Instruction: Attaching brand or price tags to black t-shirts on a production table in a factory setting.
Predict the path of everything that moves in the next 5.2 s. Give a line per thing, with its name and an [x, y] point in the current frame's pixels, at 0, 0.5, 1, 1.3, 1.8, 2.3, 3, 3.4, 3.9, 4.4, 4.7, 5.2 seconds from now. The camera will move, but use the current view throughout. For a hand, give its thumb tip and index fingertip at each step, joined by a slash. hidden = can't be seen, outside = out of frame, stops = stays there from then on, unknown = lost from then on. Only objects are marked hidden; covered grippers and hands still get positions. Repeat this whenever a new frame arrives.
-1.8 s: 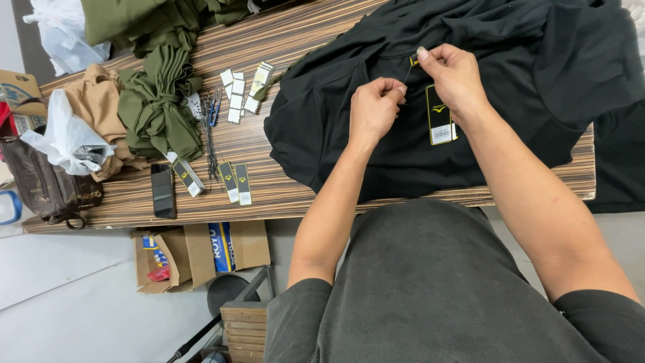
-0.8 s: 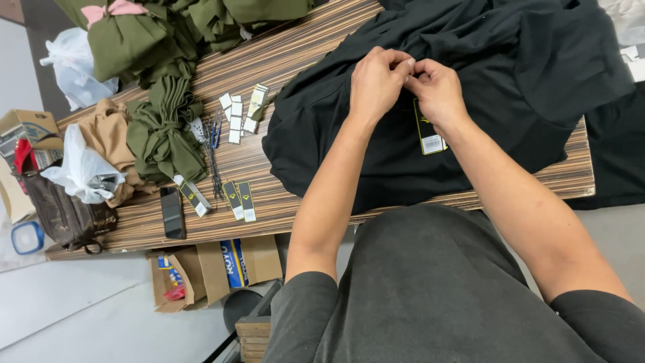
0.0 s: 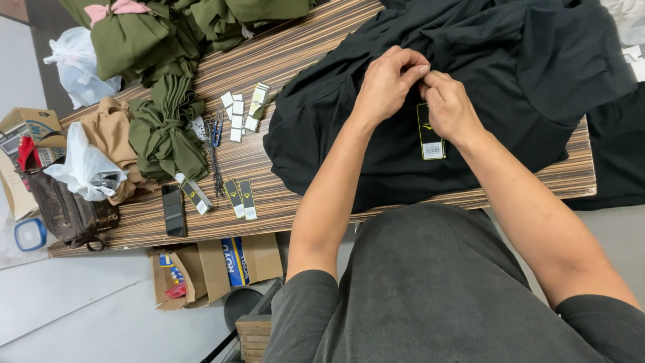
black and yellow hang tag set with string: [430, 132] [429, 127] [429, 128] [429, 129] [431, 129] [431, 136] [431, 131] [432, 130] [427, 130] [415, 136] [410, 139] [412, 133]
left hand: [422, 66]/[426, 70] [425, 70]/[429, 74] [427, 76]/[428, 82] [425, 78]/[425, 86] [426, 83]/[421, 85] [424, 85]/[418, 86] [420, 82]/[418, 81] [423, 82]/[423, 82] [389, 78]/[392, 75] [418, 151]/[408, 146] [401, 149]/[398, 149] [352, 169]/[350, 163]
right hand: [432, 86]/[428, 99] [423, 88]/[437, 45] [426, 90]/[436, 40] [427, 90]/[435, 40] [421, 88]/[442, 41] [424, 98]/[439, 51] [423, 93]/[427, 77] [422, 92]/[421, 87] [432, 102]/[433, 90] [419, 139]/[426, 137] [428, 136]/[432, 136] [510, 150]/[542, 133]

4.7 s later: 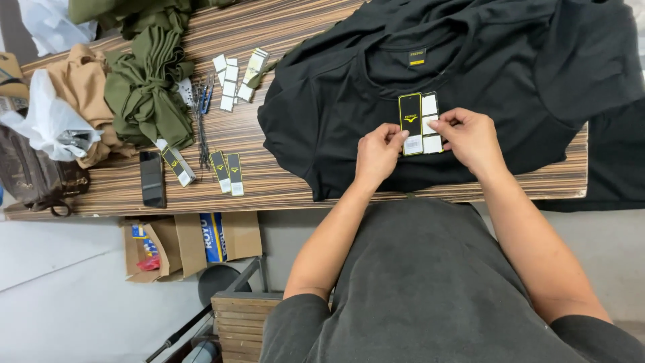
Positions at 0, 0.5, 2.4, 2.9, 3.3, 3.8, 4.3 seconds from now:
black t-shirt: [443, 106] [443, 106] outside outside outside [636, 162] [636, 162]
black and yellow hang tag set with string: [416, 124] [420, 118] outside outside outside outside hidden
left hand: [406, 134]/[402, 133] [353, 150]/[351, 144] [505, 340]/[501, 329] outside outside [563, 256]/[545, 258] [504, 259]/[490, 267]
right hand: [434, 123]/[438, 123] [516, 145]/[552, 130] unknown

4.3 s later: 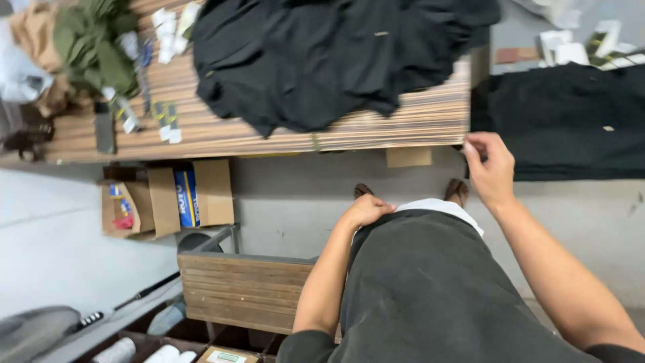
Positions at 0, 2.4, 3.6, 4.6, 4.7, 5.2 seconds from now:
black t-shirt: [338, 55] [380, 57] [391, 69] stops
white label tag: [166, 38] [166, 38] [166, 38] [166, 38] [166, 38] [179, 45]
left hand: [397, 207]/[389, 216] [201, 103]/[186, 86] [298, 33]/outside [236, 31]/[223, 13] [194, 47]/[192, 39] [182, 64]/[171, 66]
right hand: [469, 143]/[468, 138] [466, 85]/[477, 48] [293, 37]/outside [290, 35]/[300, 4] [284, 39]/[291, 7] [256, 118]/[253, 109]

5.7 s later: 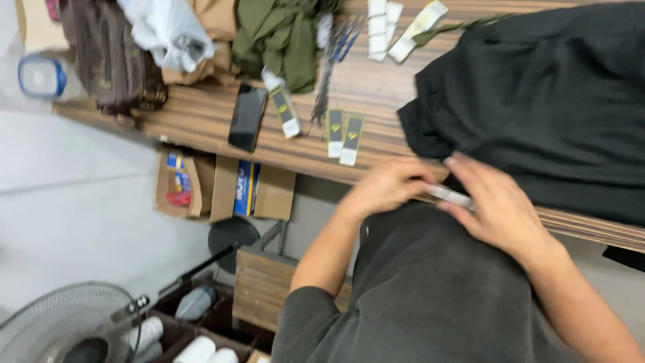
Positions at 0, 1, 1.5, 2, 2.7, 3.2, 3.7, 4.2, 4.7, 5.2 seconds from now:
black and yellow hang tag: [352, 140] [354, 137] [441, 168] [472, 169] [466, 173] [470, 175] [470, 176] [470, 174] [473, 178] [488, 189]
white label tag: [450, 197] [465, 174] [456, 173] hidden hidden hidden hidden hidden hidden hidden
left hand: [431, 188]/[432, 185] [357, 148]/[339, 139] [440, 172]/[431, 160] [398, 131]/[401, 133] [313, 94]/[315, 98] [306, 94]/[306, 94] [324, 89]/[314, 93] [308, 91]/[308, 87] [289, 85]/[290, 87] [303, 83]/[317, 93]
right hand: [443, 208]/[451, 162] [465, 168]/[458, 160] [462, 156]/[450, 157] [475, 160]/[470, 155] [465, 170]/[460, 162] [469, 172]/[465, 164] [468, 175]/[464, 165] [466, 173]/[464, 165] [470, 175]/[463, 168] [485, 186]/[478, 177]

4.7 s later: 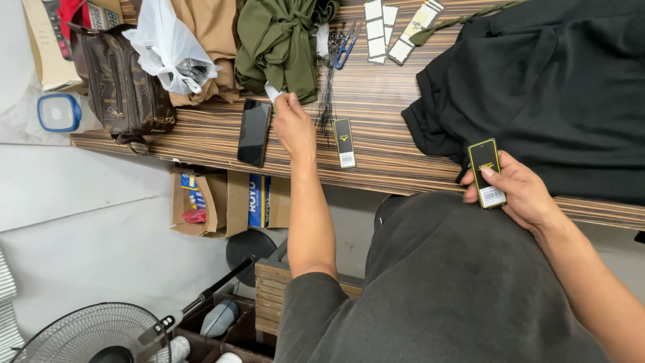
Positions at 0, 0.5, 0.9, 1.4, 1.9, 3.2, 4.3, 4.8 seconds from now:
black and yellow hang tag: [487, 173] [504, 183] [533, 193] [540, 195] [568, 164] outside outside outside
thin black tag string: hidden hidden [325, 106] [310, 101] hidden outside [592, 186] [611, 251]
left hand: [291, 97]/[293, 99] [305, 93]/[320, 102] [316, 96]/[324, 105] [293, 79]/[303, 91] [500, 128]/[509, 122] outside outside outside
right hand: [483, 171]/[476, 164] [501, 181]/[492, 171] [531, 191]/[518, 178] [537, 192]/[525, 180] [551, 168]/[557, 150] outside outside outside/[638, 169]

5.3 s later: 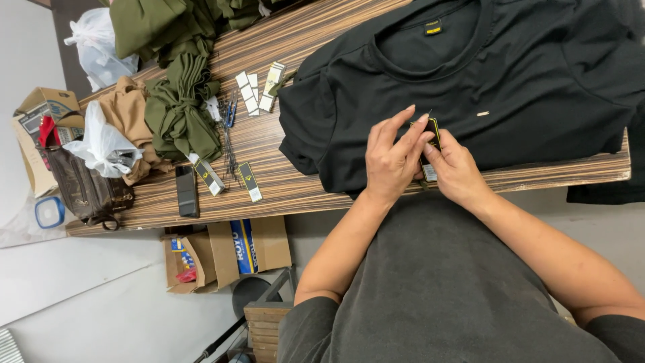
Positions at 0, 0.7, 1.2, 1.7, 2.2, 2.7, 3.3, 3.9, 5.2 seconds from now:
black and yellow hang tag: [431, 148] [426, 143] [439, 115] [433, 111] [441, 100] [438, 102] [429, 100] [429, 101] [431, 89]
white label tag: hidden hidden hidden hidden [441, 113] [427, 115] hidden hidden hidden
thin black tag string: [427, 115] [431, 107] [428, 80] [420, 74] [428, 66] [433, 68] [432, 66] [427, 56] [421, 39]
left hand: [430, 133]/[426, 117] [421, 125]/[416, 121] [430, 94]/[421, 86] [392, 78]/[381, 75] [410, 58]/[404, 55] [424, 74]/[419, 72] [414, 75]/[409, 81] [416, 51]/[410, 63] [412, 52]/[406, 59]
right hand: [426, 144]/[416, 143] [424, 134]/[415, 132] [436, 74]/[432, 74] [438, 73]/[435, 67] [446, 60]/[444, 59] [446, 63]/[445, 64] [458, 39]/[456, 40] [435, 23]/[441, 38] [433, 18]/[435, 41]

